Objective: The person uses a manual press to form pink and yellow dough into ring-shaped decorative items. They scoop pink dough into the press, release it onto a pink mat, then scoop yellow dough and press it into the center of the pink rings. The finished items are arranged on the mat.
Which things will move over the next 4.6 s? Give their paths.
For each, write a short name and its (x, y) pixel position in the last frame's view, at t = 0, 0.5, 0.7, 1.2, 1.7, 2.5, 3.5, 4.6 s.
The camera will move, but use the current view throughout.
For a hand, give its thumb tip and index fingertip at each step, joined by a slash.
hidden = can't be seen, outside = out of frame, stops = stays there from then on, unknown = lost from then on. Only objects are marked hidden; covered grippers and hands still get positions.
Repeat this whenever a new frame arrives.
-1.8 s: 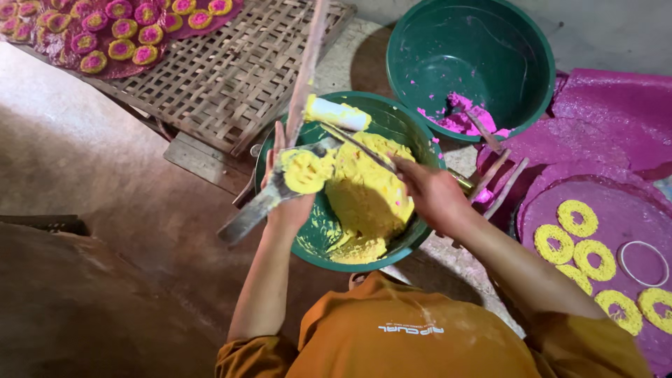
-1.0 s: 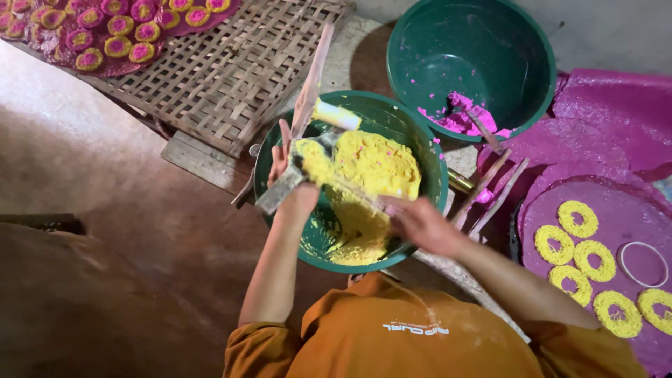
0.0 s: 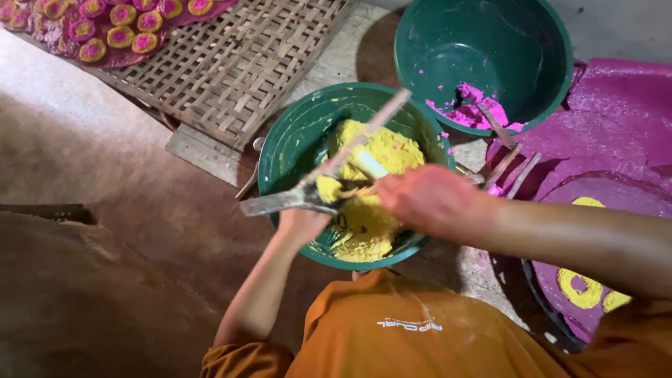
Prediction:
wooden dough press with brass barrel and yellow dough: (323, 189) (311, 180) (312, 171) (313, 161) (291, 176) (320, 185) (336, 170) (547, 312)
flat spatula with yellow dough: (362, 190) (366, 188) (344, 166) (352, 186) (379, 119) (417, 158) (460, 124) (360, 214)
left hand: (336, 198)/(327, 162) (321, 186)/(310, 152) (322, 173)/(305, 148) (330, 171)/(312, 142) (304, 209)/(306, 175) (342, 200)/(331, 160) (355, 189)/(334, 132) (563, 335)/(581, 313)
right hand: (398, 198)/(392, 192) (407, 200)/(398, 187) (386, 191)/(366, 161) (374, 200)/(364, 184) (426, 140)/(405, 119) (448, 171)/(434, 183) (441, 134)/(432, 119) (581, 353)/(598, 314)

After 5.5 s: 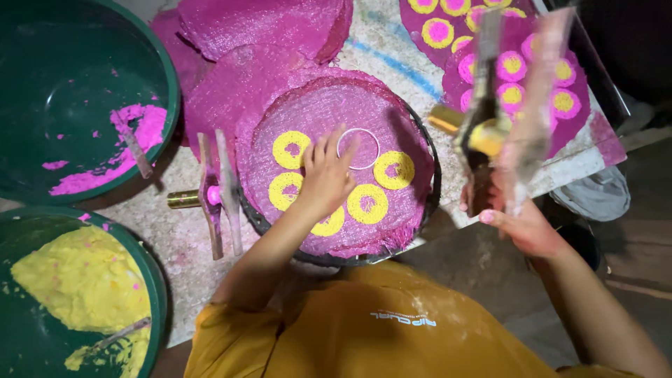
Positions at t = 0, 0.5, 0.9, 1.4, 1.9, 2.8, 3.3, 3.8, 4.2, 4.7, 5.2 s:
wooden dough press with brass barrel and yellow dough: (496, 134) (393, 163) (361, 143) (360, 126) (380, 137) (511, 158) (444, 150) (423, 173) (393, 183) (295, 203) (299, 194)
thin white guide ring: (358, 148) (340, 153) (340, 153) (340, 153) (340, 153) (340, 153) (340, 153) (285, 211) (292, 215) stops
round black tray with pink mat: (338, 168) (338, 168) (338, 168) (338, 168) (338, 168) (340, 168) (341, 178) (324, 190) stops
left hand: (354, 173)/(355, 143) (304, 100)/(317, 100) (275, 93)/(284, 92) (279, 81)/(290, 84) (305, 94)/(319, 88) (282, 106)/(261, 87) (274, 233)/(259, 216) (298, 232)/(296, 224) (304, 225)/(296, 198) (178, 172)/(212, 181) (204, 171)/(226, 180)
right hand: (488, 216)/(471, 179) (444, 163)/(428, 203) (394, 146)/(411, 187) (390, 135)/(407, 158) (420, 142)/(440, 177) (563, 201)/(502, 186) (491, 184)/(443, 171) (467, 210)/(420, 186) (441, 212)/(406, 213) (331, 202)/(357, 220) (323, 198)/(346, 200)

